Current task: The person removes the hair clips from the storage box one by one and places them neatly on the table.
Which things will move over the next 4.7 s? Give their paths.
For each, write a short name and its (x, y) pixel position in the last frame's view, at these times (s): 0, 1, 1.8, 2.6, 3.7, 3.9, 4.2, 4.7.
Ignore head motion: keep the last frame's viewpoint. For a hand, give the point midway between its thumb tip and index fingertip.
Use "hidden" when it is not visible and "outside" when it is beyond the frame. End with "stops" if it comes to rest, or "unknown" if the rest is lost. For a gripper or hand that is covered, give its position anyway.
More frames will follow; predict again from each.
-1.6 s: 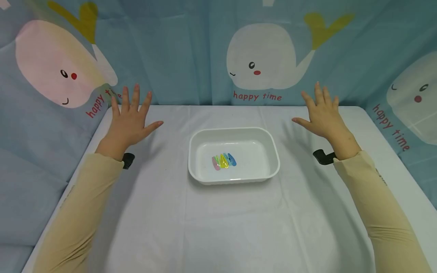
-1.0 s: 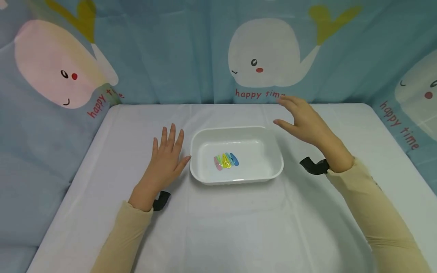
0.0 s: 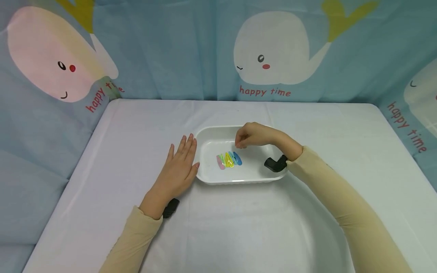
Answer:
blue hair clip: (238, 159) (238, 158) (239, 152) (249, 139) (269, 129) (272, 129) (278, 129) (280, 129)
right hand: (234, 147) (235, 158) (237, 151) (249, 139) (268, 129) (271, 129) (277, 128) (278, 128)

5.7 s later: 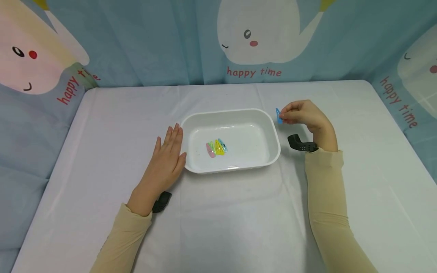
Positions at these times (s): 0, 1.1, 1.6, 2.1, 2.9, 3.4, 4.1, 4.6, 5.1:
blue hair clip: (279, 117) (278, 127) stops
right hand: (278, 115) (277, 125) (279, 126) (282, 124) (283, 110) (277, 107) (267, 113) (255, 119) (241, 122)

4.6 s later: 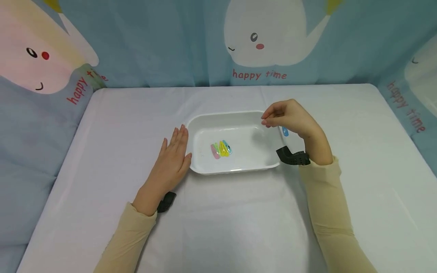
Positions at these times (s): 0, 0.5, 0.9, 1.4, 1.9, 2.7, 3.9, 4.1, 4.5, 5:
right hand: (261, 120) (247, 123) (234, 128) (226, 136) (226, 142) (224, 146) (227, 147) (227, 147) (228, 144) (227, 142)

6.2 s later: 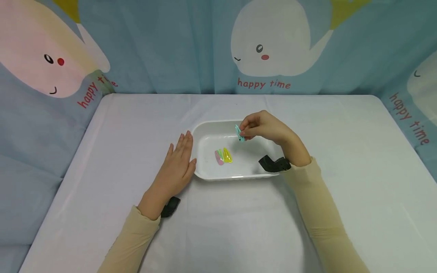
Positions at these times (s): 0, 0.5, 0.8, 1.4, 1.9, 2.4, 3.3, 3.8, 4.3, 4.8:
turquoise hair clip: (240, 133) (247, 131) (254, 128) (269, 125) (284, 124) (291, 124) (293, 130) (293, 136) stops
right hand: (238, 133) (245, 130) (253, 129) (267, 124) (282, 123) (290, 123) (291, 130) (291, 135) stops

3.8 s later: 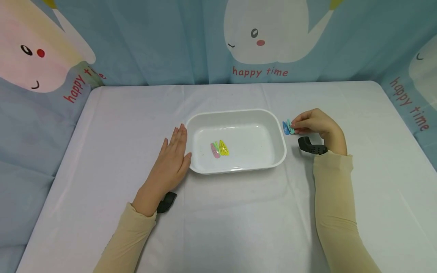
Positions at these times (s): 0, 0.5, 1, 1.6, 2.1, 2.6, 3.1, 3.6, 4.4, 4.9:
right hand: (289, 126) (288, 127) (290, 127) (289, 125) (289, 126) (289, 125) (292, 119) (287, 113) (267, 120) (252, 124)

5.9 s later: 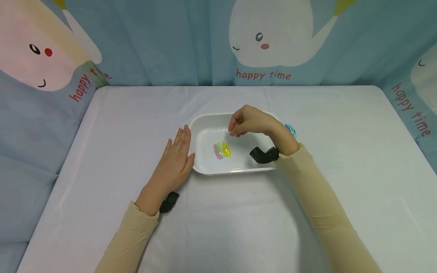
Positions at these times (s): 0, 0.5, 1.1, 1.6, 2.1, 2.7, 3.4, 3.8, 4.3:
yellow hair clip: (227, 149) (227, 149) (227, 150) (228, 149) (229, 148) (229, 145) (233, 132) (238, 131) (243, 131)
right hand: (227, 133) (227, 143) (224, 148) (223, 148) (224, 147) (224, 144) (230, 132) (235, 131) (241, 131)

